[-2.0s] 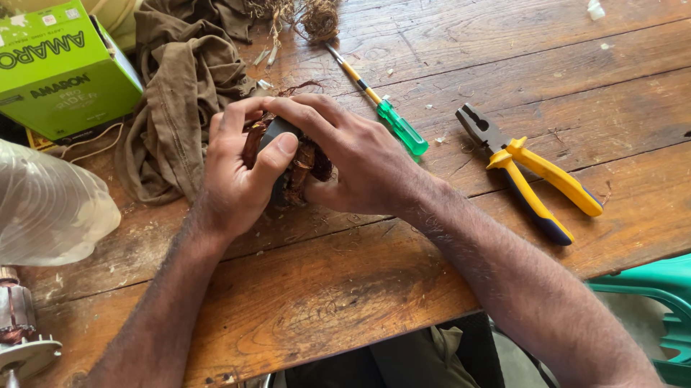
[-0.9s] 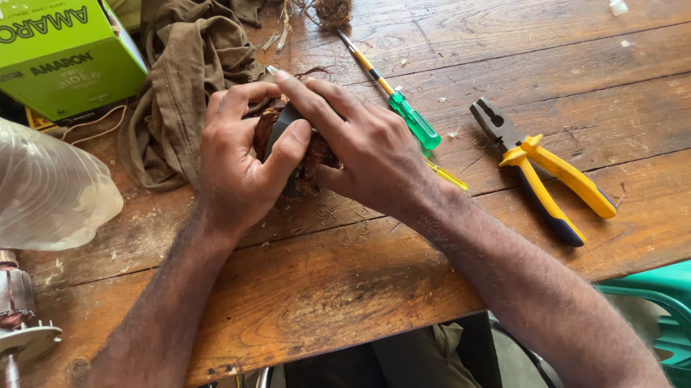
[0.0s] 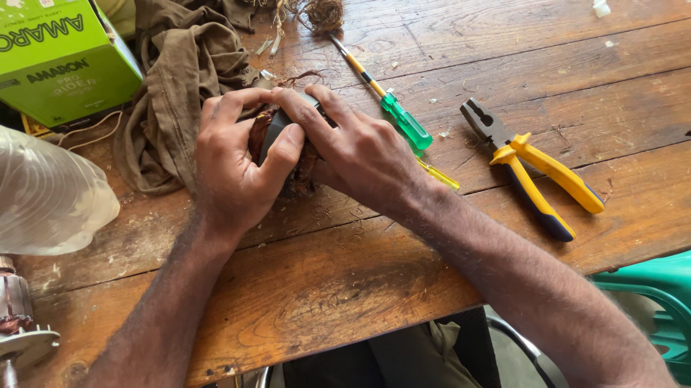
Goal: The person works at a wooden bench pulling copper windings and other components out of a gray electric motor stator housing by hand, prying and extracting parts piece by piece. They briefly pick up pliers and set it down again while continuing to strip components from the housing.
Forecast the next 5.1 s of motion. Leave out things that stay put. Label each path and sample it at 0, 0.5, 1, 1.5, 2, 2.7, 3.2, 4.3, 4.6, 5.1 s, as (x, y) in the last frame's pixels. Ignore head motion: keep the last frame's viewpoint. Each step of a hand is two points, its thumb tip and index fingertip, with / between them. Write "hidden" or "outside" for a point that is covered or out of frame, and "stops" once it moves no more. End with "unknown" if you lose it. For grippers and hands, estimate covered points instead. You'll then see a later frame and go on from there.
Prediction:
gray motor stator with copper windings: (287, 143) (264, 171) (255, 175) (253, 179) (239, 191) (241, 187) (230, 189) (225, 194) (222, 196) (216, 198)
small yellow tester screwdriver: (431, 170) (431, 170) (431, 170) (431, 170) (431, 170) (431, 170) (431, 170) (358, 214) (356, 229) (343, 218)
left hand: (295, 133)/(285, 127) (270, 156)/(270, 141) (258, 162)/(239, 113) (248, 162)/(256, 132) (232, 176)/(248, 136) (231, 177)/(241, 131) (214, 192)/(243, 179) (220, 188)/(226, 185) (216, 190)/(224, 189) (209, 192)/(221, 186)
right hand: (300, 162)/(282, 91) (298, 187)/(253, 111) (286, 193)/(237, 115) (293, 201)/(233, 115) (282, 210)/(216, 134) (283, 200)/(225, 137) (314, 126)/(287, 111) (289, 286)/(274, 256) (272, 290)/(279, 247) (273, 253)/(260, 232)

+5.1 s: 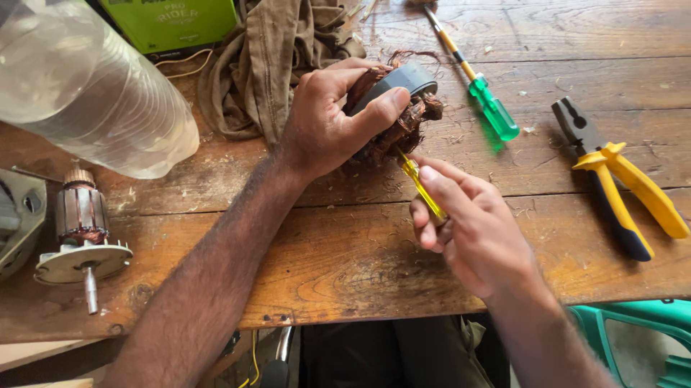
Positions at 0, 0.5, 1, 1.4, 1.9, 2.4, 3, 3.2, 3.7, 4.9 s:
gray motor stator with copper windings: (391, 110) (397, 100) (404, 96) (400, 98) (392, 99) (400, 101) stops
small yellow tester screwdriver: (418, 181) (412, 163) (443, 149) (438, 136) (479, 128) (519, 121) (527, 80) stops
left hand: (398, 98)/(388, 102) (403, 86)/(396, 90) (405, 87)/(396, 91) (403, 82)/(401, 87) (406, 85)/(405, 90) (404, 83)/(395, 74) (410, 79)/(406, 80) (411, 78)/(404, 72) (408, 80)/(392, 62) (421, 74)/(413, 74)
right hand: (429, 174)/(404, 157) (410, 161)/(396, 153) (438, 158)/(444, 134) (432, 129)/(438, 122) (438, 123)/(435, 100) (555, 111)/(556, 105) (484, 132)/(487, 87) (429, 129)/(448, 39) (430, 134)/(454, 54) (420, 129)/(452, 47)

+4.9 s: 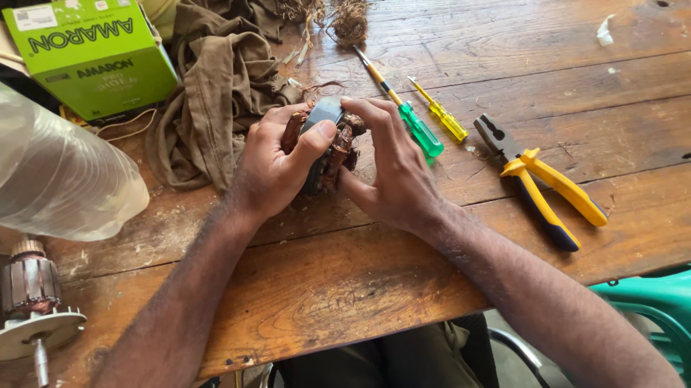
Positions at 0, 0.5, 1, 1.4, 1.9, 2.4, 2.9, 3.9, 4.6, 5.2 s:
gray motor stator with copper windings: (321, 144) (319, 146) (326, 138) (323, 142) (326, 141) (341, 132) (339, 134) (342, 126) (334, 130) (333, 132)
left hand: (326, 125)/(327, 121) (325, 123)/(321, 133) (333, 125)/(328, 110) (319, 127)/(328, 105) (336, 135)/(323, 115) (346, 164)/(353, 89) (349, 163)/(346, 89) (346, 148)/(348, 81) (318, 107)/(310, 97) (316, 111)/(311, 93)
right hand: (344, 168)/(350, 98) (339, 171)/(347, 98) (346, 160)/(353, 92) (346, 169)/(352, 99) (349, 164)/(357, 98) (355, 153)/(361, 95) (353, 148)/(362, 93) (359, 147)/(368, 97) (361, 141)/(372, 135) (352, 177)/(347, 160)

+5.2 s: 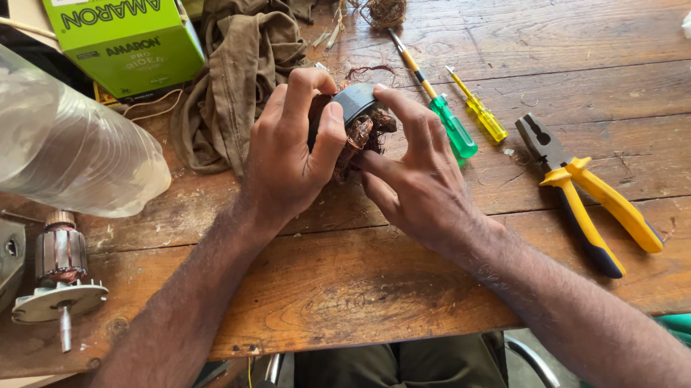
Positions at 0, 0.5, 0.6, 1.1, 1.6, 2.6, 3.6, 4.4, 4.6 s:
left hand: (331, 107)/(328, 86) (331, 106)/(328, 86) (331, 106)/(328, 87) (335, 109)/(329, 89) (334, 109)/(331, 88) (334, 110)/(329, 89) (333, 109)/(330, 90) (338, 111)/(338, 110) (336, 109)/(340, 101)
right hand: (368, 179)/(364, 160) (358, 177)/(362, 165) (353, 180)/(357, 168) (355, 171)/(360, 150) (358, 177)/(363, 159) (360, 171)/(357, 155) (367, 160)/(358, 141) (370, 156)/(369, 150) (371, 158)/(370, 151)

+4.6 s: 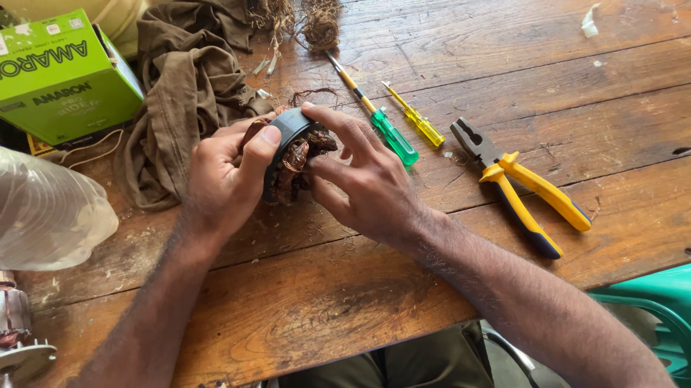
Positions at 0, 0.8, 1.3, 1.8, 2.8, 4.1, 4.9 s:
left hand: (268, 133)/(277, 124) (270, 132)/(285, 137) (278, 142)/(288, 127) (286, 143)/(283, 127) (298, 144)/(293, 141) (289, 137)/(291, 154) (291, 137)/(287, 159)
right hand: (313, 175)/(311, 168) (309, 183)/(299, 167) (314, 183)/(310, 175) (311, 191)/(311, 184) (313, 189)/(311, 166) (314, 179)/(305, 104) (316, 179)/(301, 103)

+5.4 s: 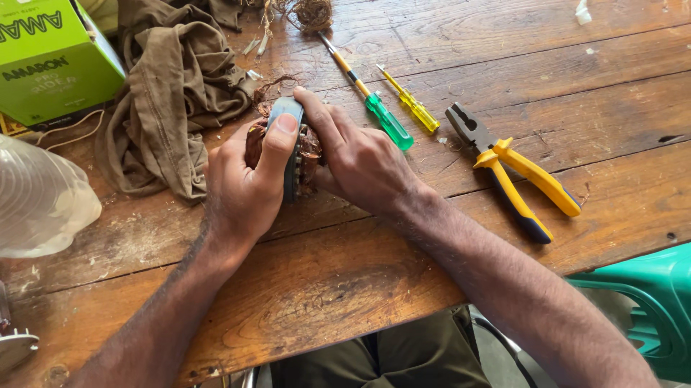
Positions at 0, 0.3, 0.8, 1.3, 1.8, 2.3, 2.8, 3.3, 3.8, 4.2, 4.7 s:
left hand: (286, 119)/(283, 143) (285, 120)/(281, 153) (281, 117)/(284, 134) (281, 116)/(291, 121) (276, 119)/(279, 129) (274, 120)/(278, 130) (275, 117)/(274, 124) (270, 115)/(272, 129) (269, 114)/(277, 115) stops
right hand: (308, 169)/(305, 88) (309, 171)/(310, 93) (300, 167)/(306, 88) (303, 165)/(303, 86) (295, 170)/(287, 89) (294, 169)/(288, 87) (291, 164)/(296, 91) (291, 162)/(294, 88) stops

